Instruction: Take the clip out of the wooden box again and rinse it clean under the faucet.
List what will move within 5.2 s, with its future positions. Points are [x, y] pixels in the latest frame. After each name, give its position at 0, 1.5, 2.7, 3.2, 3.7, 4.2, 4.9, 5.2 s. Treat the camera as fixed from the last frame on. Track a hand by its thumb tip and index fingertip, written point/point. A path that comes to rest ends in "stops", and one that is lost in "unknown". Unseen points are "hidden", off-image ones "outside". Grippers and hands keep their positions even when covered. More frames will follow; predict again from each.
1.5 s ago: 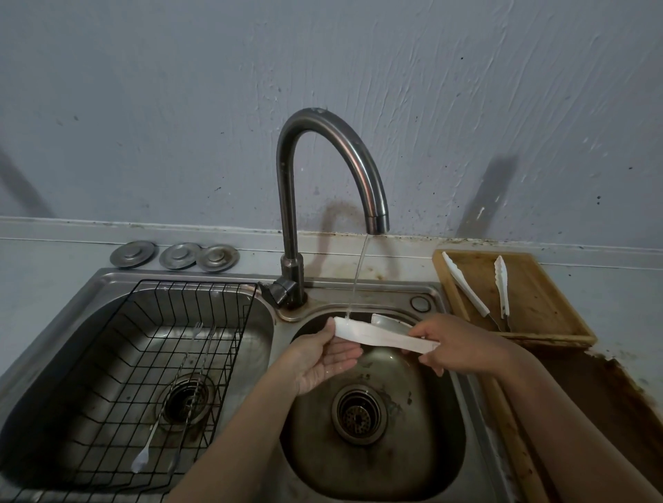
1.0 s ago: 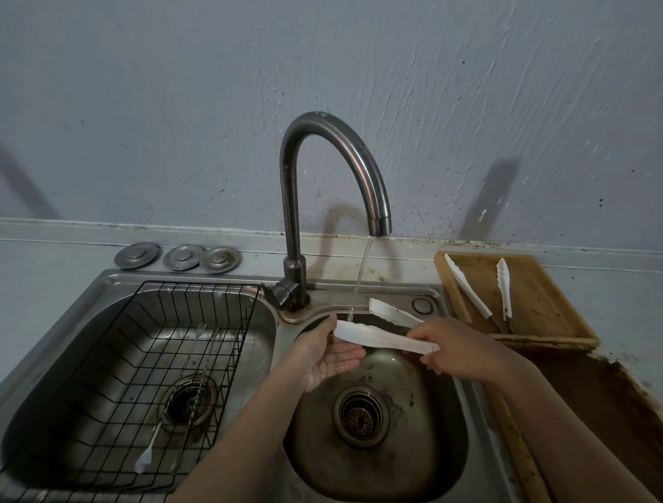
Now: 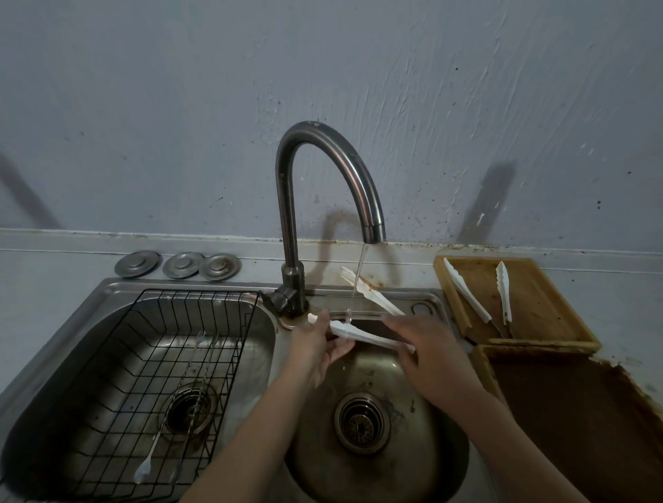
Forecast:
white plastic tongs: [381, 330] [405, 333] [403, 327] [404, 330] [401, 335] [430, 309] [352, 326] [351, 325]
left hand: [329, 311]/[338, 321] [350, 316]/[359, 319] [332, 345]/[358, 313] [346, 329]/[344, 332] [341, 310]/[350, 311] [353, 317]/[355, 308] [362, 356]/[360, 333] [362, 357]/[358, 331]
right hand: [397, 340]/[382, 310] [426, 335]/[418, 344] [427, 333]/[419, 333] [432, 334]/[425, 337] [414, 348]/[409, 357] [410, 330]/[413, 350] [350, 359]/[344, 358] [352, 360]/[350, 355]

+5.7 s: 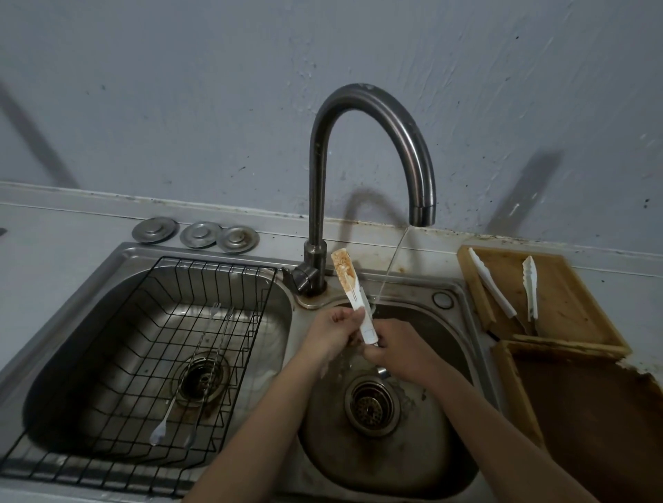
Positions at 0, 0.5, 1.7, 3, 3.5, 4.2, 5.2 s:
white plastic tongs: [364, 319] [373, 322] [385, 351] [408, 369] [410, 362] [428, 338] [416, 344]
left hand: [367, 313]/[368, 322] [386, 330]/[381, 330] [387, 332]/[393, 334] [373, 314]/[383, 326] [360, 302]/[377, 312] [383, 320]/[365, 300] [381, 307]/[383, 302]
right hand: [361, 348]/[365, 352] [375, 355]/[372, 354] [392, 382]/[399, 384] [422, 401]/[417, 398] [433, 404]/[434, 389] [430, 373]/[450, 352] [412, 369]/[417, 354]

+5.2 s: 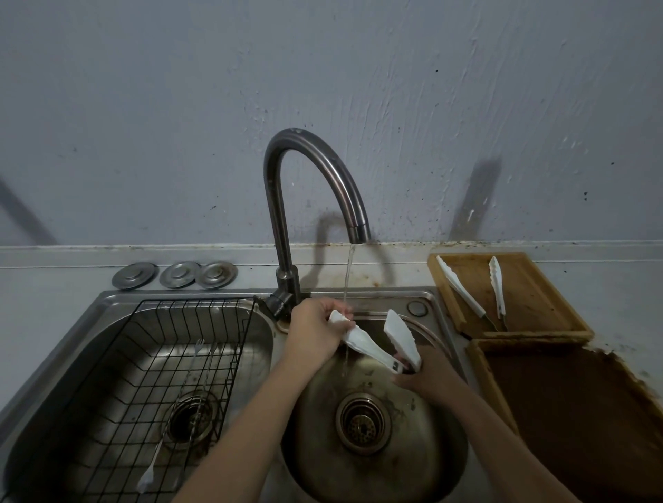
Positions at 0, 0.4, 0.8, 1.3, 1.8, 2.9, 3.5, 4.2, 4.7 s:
white plastic tongs: [388, 353] [384, 361] [369, 355] [369, 362] [371, 350] [331, 322] [337, 360] [354, 361] [384, 331]
left hand: [350, 322]/[351, 316] [330, 309]/[332, 331] [347, 322]/[352, 312] [343, 309]/[354, 316] [333, 314]/[350, 328] [318, 325]/[332, 323] [293, 319]/[301, 331] [273, 310]/[264, 300] [283, 315]/[266, 293]
right hand: [390, 379]/[394, 363] [389, 337]/[387, 384] [375, 336]/[371, 370] [377, 350]/[379, 386] [377, 339]/[370, 333] [327, 297]/[328, 283] [334, 341]/[335, 382] [353, 325]/[336, 367] [398, 303]/[365, 332]

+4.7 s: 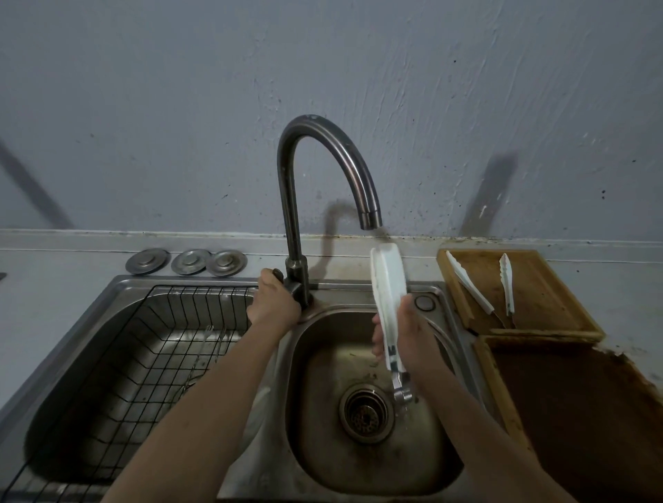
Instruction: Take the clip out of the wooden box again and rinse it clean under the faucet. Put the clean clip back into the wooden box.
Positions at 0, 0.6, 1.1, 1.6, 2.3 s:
white plastic tongs: [392, 324] [378, 403] [396, 356] [512, 278] [495, 286]
left hand: [291, 304]/[275, 282] [290, 305]/[274, 281] [291, 308]/[276, 285] [429, 301]/[434, 282] [450, 320]/[471, 296]
right hand: [406, 296]/[372, 323] [376, 393]/[397, 400] [389, 357]/[410, 370] [494, 282]/[530, 266] [488, 288]/[514, 276]

